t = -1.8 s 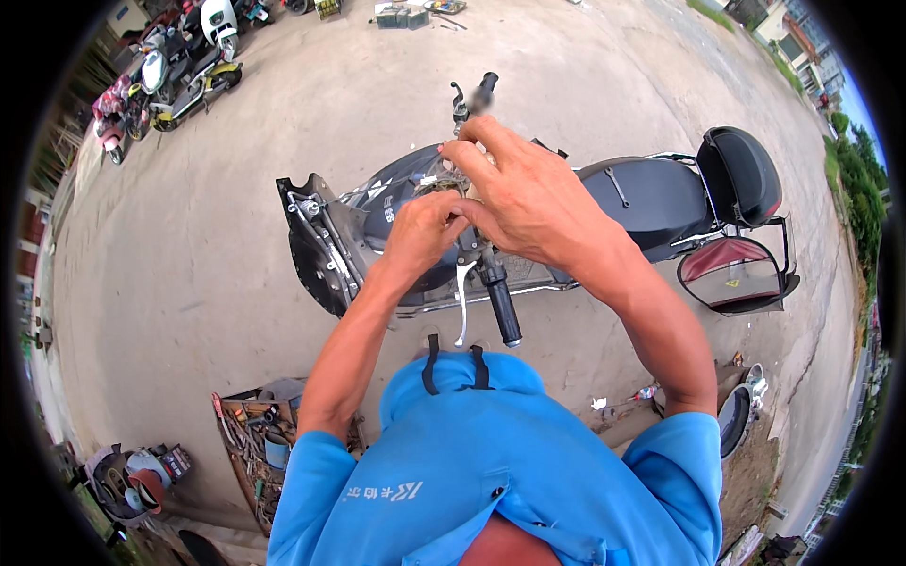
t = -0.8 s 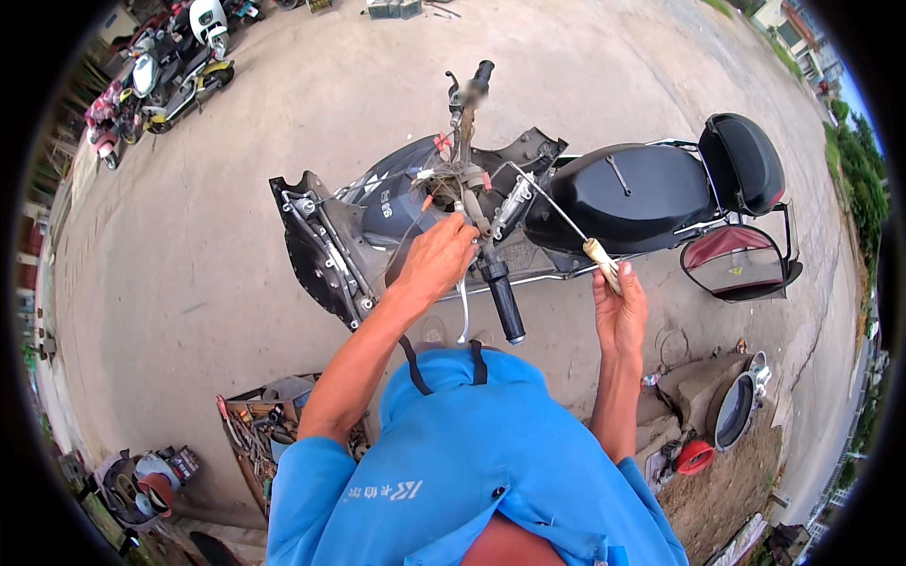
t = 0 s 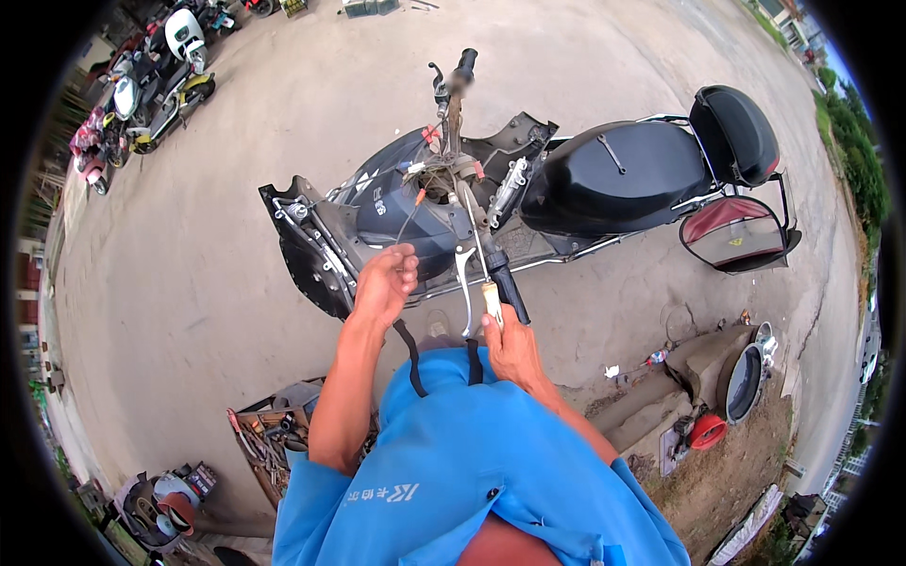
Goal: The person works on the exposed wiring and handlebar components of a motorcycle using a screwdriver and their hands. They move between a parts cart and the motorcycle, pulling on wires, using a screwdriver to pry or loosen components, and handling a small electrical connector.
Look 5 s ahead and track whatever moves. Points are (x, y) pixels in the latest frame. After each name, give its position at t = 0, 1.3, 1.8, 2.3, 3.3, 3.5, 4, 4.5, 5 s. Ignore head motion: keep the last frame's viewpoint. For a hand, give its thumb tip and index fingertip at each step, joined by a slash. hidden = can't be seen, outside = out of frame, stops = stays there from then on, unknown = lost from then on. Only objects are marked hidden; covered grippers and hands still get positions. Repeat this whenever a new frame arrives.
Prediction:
screwdriver with cream handle: (486, 276) (511, 273) (497, 282) (528, 274) (521, 275) (527, 277) (439, 260) (426, 238) (432, 225)
small dark brake reservoir cap: (462, 224) (462, 224) (462, 224) (445, 248) (410, 298) (416, 319) (423, 353) (416, 352) (396, 346)
left hand: (401, 260)/(409, 256) (453, 275)/(441, 258) (459, 253)/(439, 223) (467, 242)/(455, 212) (425, 294)/(413, 293) (401, 313)/(397, 317) (411, 340)/(416, 345) (403, 342)/(406, 345) (384, 335)/(390, 335)
right hand: (490, 332)/(496, 317) (509, 321)/(509, 311) (494, 327)/(499, 319) (521, 319)/(522, 311) (522, 323)/(518, 316) (528, 323)/(525, 315) (483, 251)/(479, 245) (470, 237)/(471, 234) (469, 236)/(473, 230)

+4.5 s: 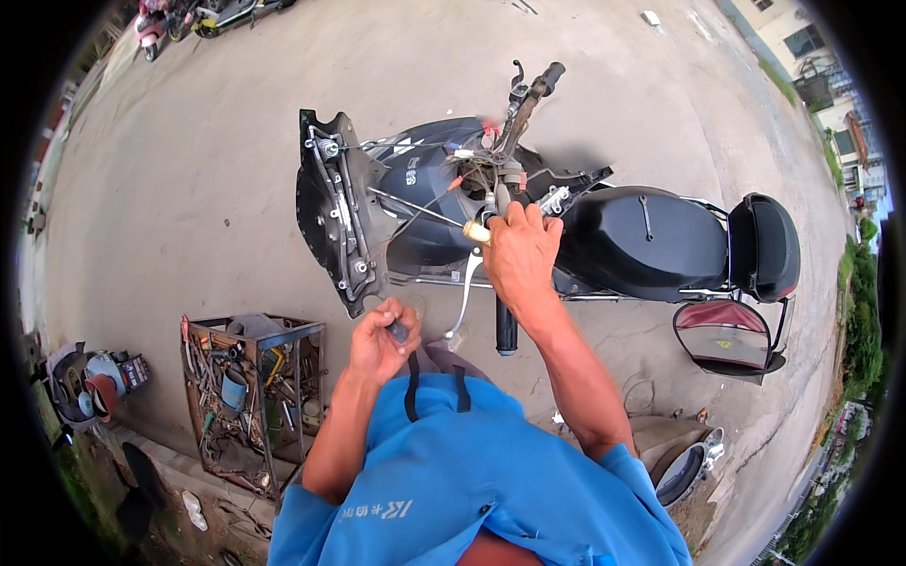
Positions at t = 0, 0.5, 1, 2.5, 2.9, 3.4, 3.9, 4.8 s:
screwdriver with cream handle: (453, 224) (463, 213) (472, 213) (490, 204) (495, 205) (547, 210) (564, 231) (534, 347)
small dark brake reservoir cap: (398, 331) (379, 316) (373, 297) (388, 298) (385, 299) (399, 300) (420, 296) (488, 384)
black rubber reservoir gasket: hidden hidden hidden hidden hidden hidden (508, 247) (497, 386)
left hand: (388, 315)/(390, 320) (372, 301)/(377, 304) (369, 282)/(371, 286) (384, 279)/(382, 285) (381, 280)/(380, 285) (393, 283)/(394, 287) (415, 274)/(419, 275) (490, 367)/(499, 366)
right hand: (495, 240)/(498, 237) (494, 239)/(500, 235) (497, 241)/(508, 237) (506, 234)/(521, 229) (506, 237)/(521, 232) (529, 238)/(538, 240) (519, 251)/(522, 250) (502, 382)/(503, 382)

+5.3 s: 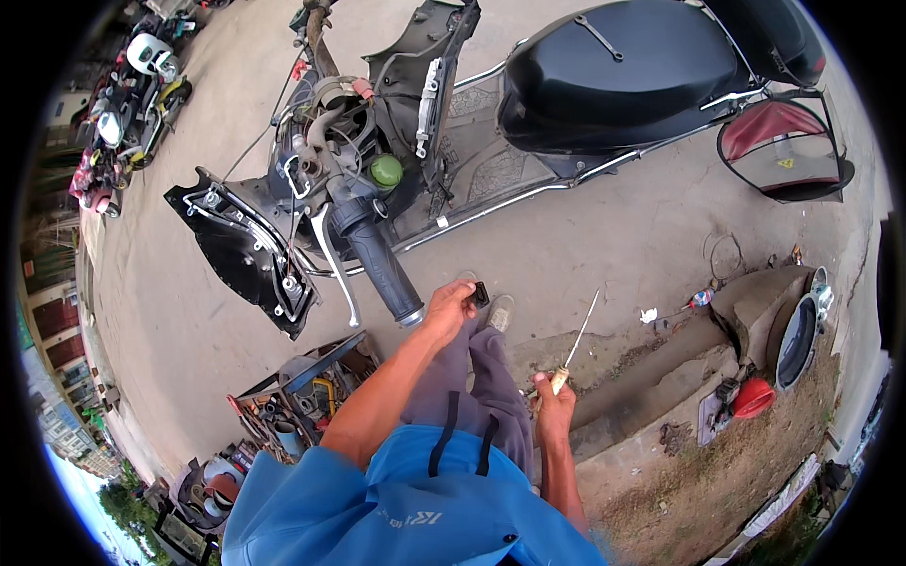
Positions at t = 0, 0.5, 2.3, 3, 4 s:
screwdriver with cream handle: (571, 357) (556, 446) (486, 361) hidden hidden
small dark brake reservoir cap: (480, 294) (419, 211) hidden hidden hidden
black rubber reservoir gasket: (481, 296) (420, 211) hidden hidden hidden
small dark rectangular cover: (221, 302) (221, 302) (221, 302) (221, 302) (241, 294)
left hand: (473, 287)/(479, 286) (414, 207)/(415, 208) (294, 381)/(297, 377) (279, 358)/(284, 360) (264, 292)/(262, 294)
right hand: (537, 377)/(534, 383) (535, 454)/(533, 459) (479, 368)/(487, 378) (338, 266)/(348, 269) (291, 316)/(293, 320)

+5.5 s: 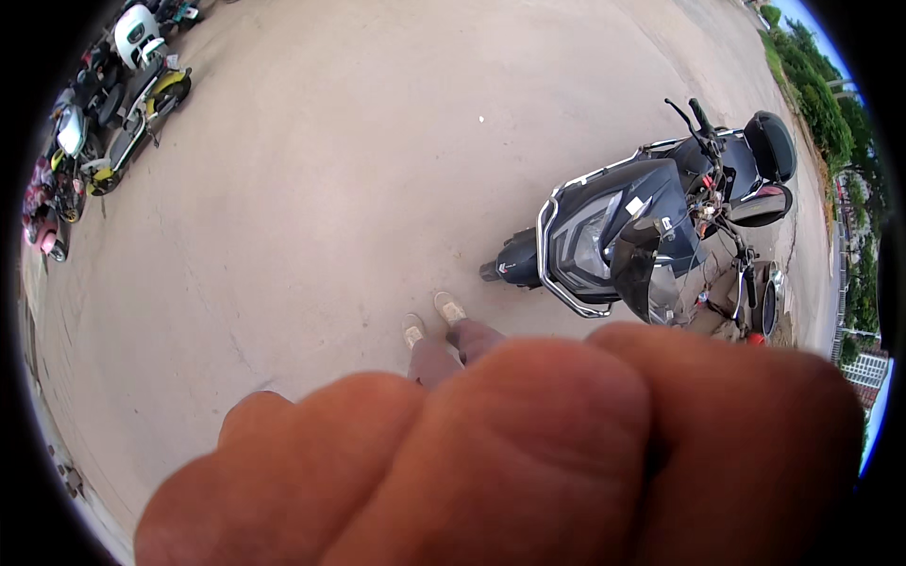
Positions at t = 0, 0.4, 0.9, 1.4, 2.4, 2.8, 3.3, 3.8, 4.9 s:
small dark rectangular cover: hidden hidden hidden hidden (711, 383) (647, 324) (580, 274) (602, 262) hidden
left hand: (542, 424)/(469, 493) (778, 426)/(779, 446) (801, 446)/(808, 445) (764, 507)/(777, 502) (680, 380)/(682, 379) (628, 323)/(626, 318) (560, 278)/(561, 276) (632, 323)/(621, 322) (741, 344)/(739, 336)
right hand: (582, 404)/(588, 411) (531, 450)/(532, 457) (541, 461)/(535, 466) (501, 474)/(496, 481) (605, 485)/(606, 491) (592, 492)/(586, 493) (585, 514)/(575, 514) (678, 416)/(675, 414) (722, 283)/(701, 293)

